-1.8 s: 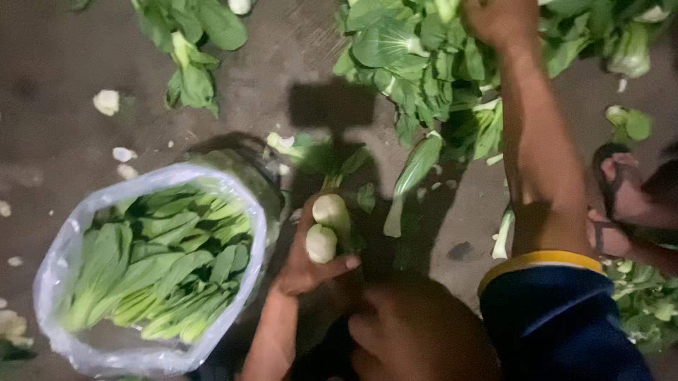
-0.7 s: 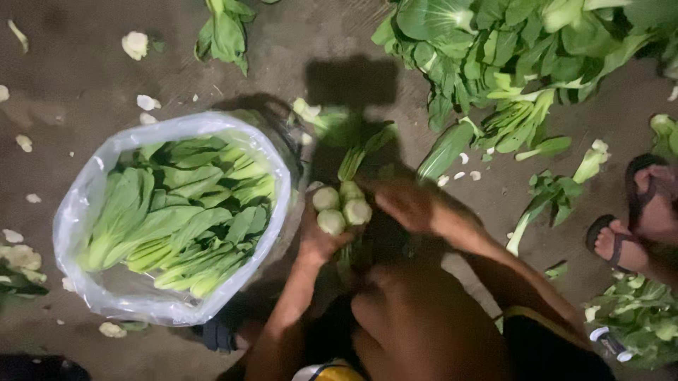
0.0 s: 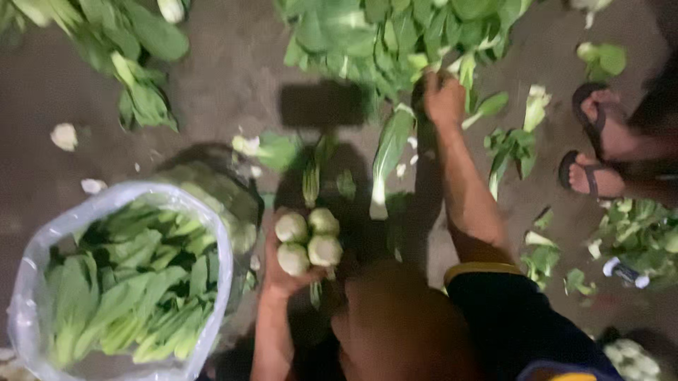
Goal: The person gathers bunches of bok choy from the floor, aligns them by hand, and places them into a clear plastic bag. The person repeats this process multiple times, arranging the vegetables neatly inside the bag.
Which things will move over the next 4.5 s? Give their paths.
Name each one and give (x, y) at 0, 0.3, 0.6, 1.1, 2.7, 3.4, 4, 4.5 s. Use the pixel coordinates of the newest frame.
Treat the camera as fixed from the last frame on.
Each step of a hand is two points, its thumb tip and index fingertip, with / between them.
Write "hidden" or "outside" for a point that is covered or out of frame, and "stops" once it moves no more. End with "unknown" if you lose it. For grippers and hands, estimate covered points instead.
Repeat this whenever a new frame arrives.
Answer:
bunch of bok choy: (308, 240) (308, 234) (293, 238) (294, 228) (288, 212) (297, 218) (291, 196) (206, 272)
left hand: (324, 270)/(283, 211) (325, 260)/(299, 213) (311, 257)/(283, 216) (321, 247)/(281, 202) (310, 236)/(297, 213) (324, 244)/(301, 217) (329, 220)/(313, 194) (305, 289)/(270, 240)
right hand: (420, 60)/(431, 63) (431, 54)/(454, 48) (504, 12)/outside outside unknown

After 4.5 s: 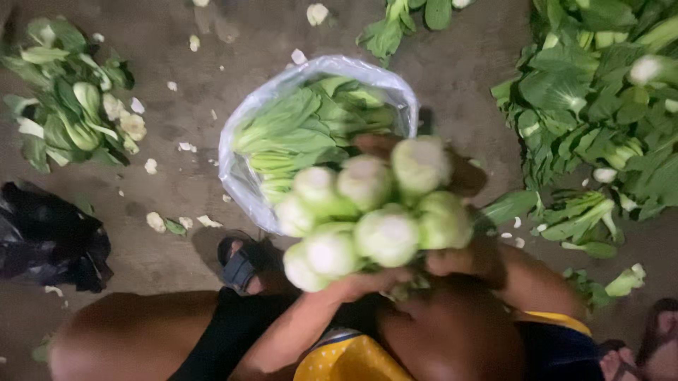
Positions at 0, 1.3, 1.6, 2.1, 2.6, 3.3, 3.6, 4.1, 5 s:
clear plastic bag: (312, 132) (344, 168) (339, 162) (339, 154) (352, 167) (351, 166) (354, 171) (360, 162) (339, 138)
bunch of bok choy: (371, 212) (359, 180) (347, 180) (356, 170) (337, 170) (347, 169) (361, 171) (354, 173) (340, 144)
left hand: (398, 280)/(395, 224) (377, 185)/(359, 140) (364, 140)/(358, 119) (374, 132)/(383, 94) (381, 169)/(370, 128) (386, 170)/(366, 119) (375, 156)/(366, 119) (380, 122)/(369, 106) (259, 161)/(259, 159)
right hand: (413, 262)/(413, 188) (414, 116)/(419, 122) (407, 104)/(409, 109) (407, 103)/(410, 107) (395, 188)/(397, 172) (407, 184)/(397, 196) (394, 106)/(403, 95) (385, 92)/(393, 97) (449, 95)/(456, 95)

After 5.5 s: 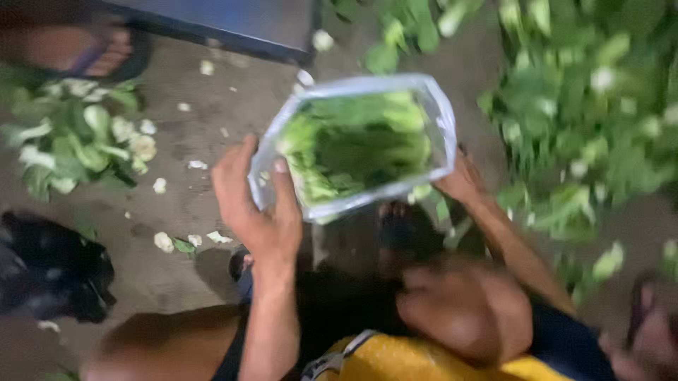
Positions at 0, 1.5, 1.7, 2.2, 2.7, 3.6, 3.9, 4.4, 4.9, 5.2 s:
clear plastic bag: (355, 146) (349, 167) stops
bunch of bok choy: hidden hidden hidden (404, 201) (458, 171) (428, 193) (447, 181) (443, 201) (455, 170) (476, 183)
left hand: (278, 163)/(253, 141) (407, 204)/(411, 195) (464, 237)/(470, 228) (422, 206)/(424, 195) (485, 195)/(477, 169) (431, 213)/(424, 186) (472, 207)/(450, 164) (455, 216)/(449, 198) (474, 198)/(453, 161) (483, 212)/(462, 175)
right hand: (427, 166)/(435, 134) (490, 220)/(494, 209) (475, 257)/(478, 240) (601, 95)/(632, 46) (577, 162)/(610, 145) (572, 196)/(601, 175) (603, 191)/(627, 165) (528, 171)/(537, 160) (552, 186)/(562, 160) (504, 207)/(503, 176)

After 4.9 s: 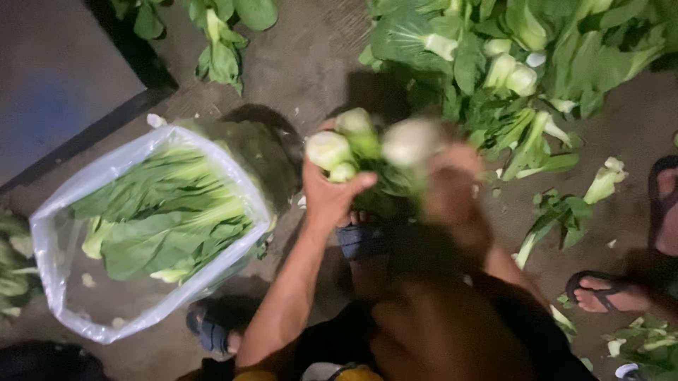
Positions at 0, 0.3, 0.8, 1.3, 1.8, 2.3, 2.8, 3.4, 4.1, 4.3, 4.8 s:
bunch of bok choy: (341, 148) (361, 161) (342, 184) (324, 182) (328, 180) (366, 186) (328, 182) (321, 187) (343, 191) (388, 187) (372, 141)
left hand: (370, 176)/(339, 136) (377, 194)/(354, 150) (373, 221)/(346, 179) (355, 212)/(332, 175) (358, 210)/(314, 159) (384, 225)/(354, 173) (344, 206)/(330, 184) (339, 212)/(317, 182) (353, 215)/(339, 185) (380, 214)/(361, 180) (380, 171)/(328, 146)
right hand: (430, 143)/(440, 98) (392, 184)/(390, 139) (401, 185)/(400, 137) (559, 94)/(586, 78) (506, 123)/(557, 89) (386, 187)/(405, 140) (465, 86)/(460, 61) (513, 96)/(526, 74) (509, 139)/(538, 120) (443, 177)/(467, 150) (413, 103)/(420, 42)

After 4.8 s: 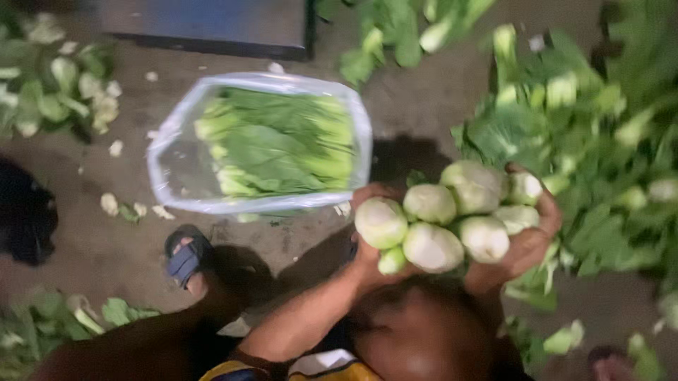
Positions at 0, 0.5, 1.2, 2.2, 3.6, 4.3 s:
clear plastic bag: (262, 145) (262, 145) (262, 145) (271, 127) (221, 120) (297, 164)
bunch of bok choy: (447, 217) (359, 92) (300, 114) (270, 143) (282, 161) (260, 168)
left hand: (431, 240)/(400, 196) (392, 162)/(310, 94) (308, 154)/(322, 103) (218, 87)/(234, 111) (190, 71)/(178, 49) (252, 208)/(224, 189)
right hand: (510, 215)/(533, 180) (425, 98)/(479, 1) (328, 197)/(379, 56) (300, 198)/(272, 96) (260, 153)/(272, 125) (261, 236)/(259, 219)

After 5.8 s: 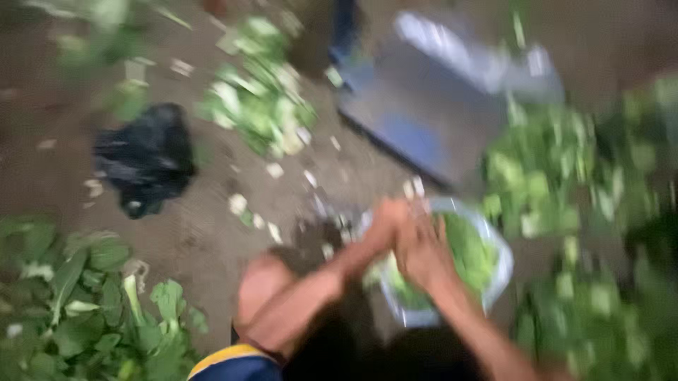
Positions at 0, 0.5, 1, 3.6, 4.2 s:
clear plastic bag: (440, 261) (439, 273) (434, 284) (401, 269) (401, 269)
bunch of bok choy: (440, 262) (439, 269) (426, 275) (446, 282) (446, 282)
small bunch of bok choy: hidden hidden hidden (449, 326) (525, 330)
bok choy head: hidden hidden hidden outside (602, 331)
left hand: (418, 216)/(420, 205) (438, 315)/(465, 252) (421, 323)/(454, 260) (461, 353)/(449, 314) (538, 351)/(524, 306)
right hand: (397, 245)/(407, 213) (507, 274)/(521, 261) (494, 311)/(506, 299) (660, 347)/(667, 347) (587, 325)/(603, 330)

